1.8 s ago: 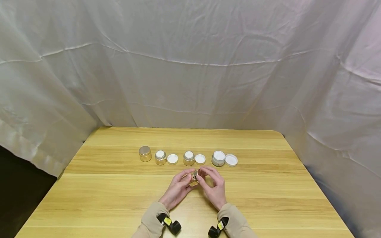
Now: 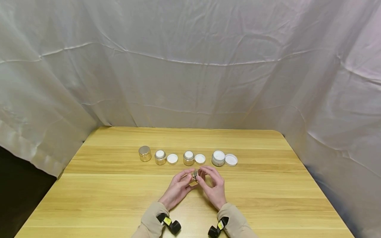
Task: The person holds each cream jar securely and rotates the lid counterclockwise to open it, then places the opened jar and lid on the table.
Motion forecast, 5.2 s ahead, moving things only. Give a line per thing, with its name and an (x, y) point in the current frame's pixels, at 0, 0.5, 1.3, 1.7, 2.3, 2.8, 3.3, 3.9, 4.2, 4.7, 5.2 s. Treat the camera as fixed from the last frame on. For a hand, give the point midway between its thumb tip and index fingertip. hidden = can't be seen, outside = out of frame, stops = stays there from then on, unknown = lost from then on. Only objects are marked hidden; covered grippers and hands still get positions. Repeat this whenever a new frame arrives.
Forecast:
right hand: (200, 173) (200, 173) (200, 173) (200, 174) (199, 174) (199, 174) (200, 173) (199, 173) (199, 174) (201, 172) (207, 169)

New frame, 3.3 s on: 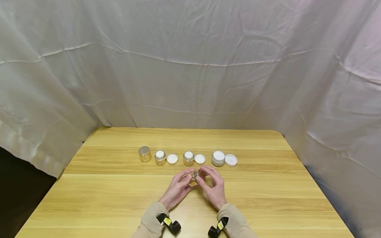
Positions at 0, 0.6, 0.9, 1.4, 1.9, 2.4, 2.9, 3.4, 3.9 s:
small gold cream jar: (192, 177) (192, 177) (192, 177) (194, 177) (194, 176) (192, 174) (190, 173) (189, 172) (187, 170)
small gold lid with white lining: (198, 175) (198, 175) (198, 175) (201, 175) (204, 173) (205, 172) (202, 174) stops
left hand: (195, 173) (195, 173) (195, 173) (195, 172) (194, 170) (191, 168) stops
right hand: (200, 173) (199, 173) (199, 174) (201, 172) (207, 169) (205, 170) (203, 174) stops

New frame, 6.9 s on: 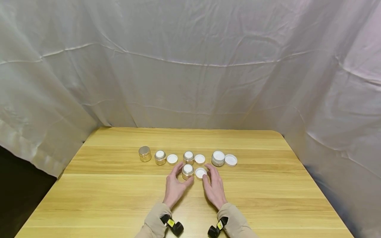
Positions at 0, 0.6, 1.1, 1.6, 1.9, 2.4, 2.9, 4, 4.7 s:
larger gold cream jar: (145, 157) (145, 157) (145, 157) (145, 158) (145, 158) (142, 163) (154, 173) (185, 177) (193, 181)
larger shiny gold lid: (144, 151) (144, 151) (144, 151) (144, 151) (144, 152) (142, 157) (154, 165) (186, 171) (197, 178)
left hand: (189, 169) (155, 164) (141, 154) (144, 152) (143, 152) (138, 157) (153, 165) (187, 177) (194, 179)
right hand: (205, 170) (205, 171) (204, 174) (204, 174) (204, 174) (204, 173) (204, 173) (206, 174) (205, 178)

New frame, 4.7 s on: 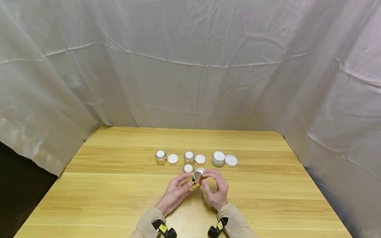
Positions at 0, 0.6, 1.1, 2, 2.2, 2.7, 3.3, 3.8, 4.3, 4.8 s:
right hand: (205, 178) (198, 181) stops

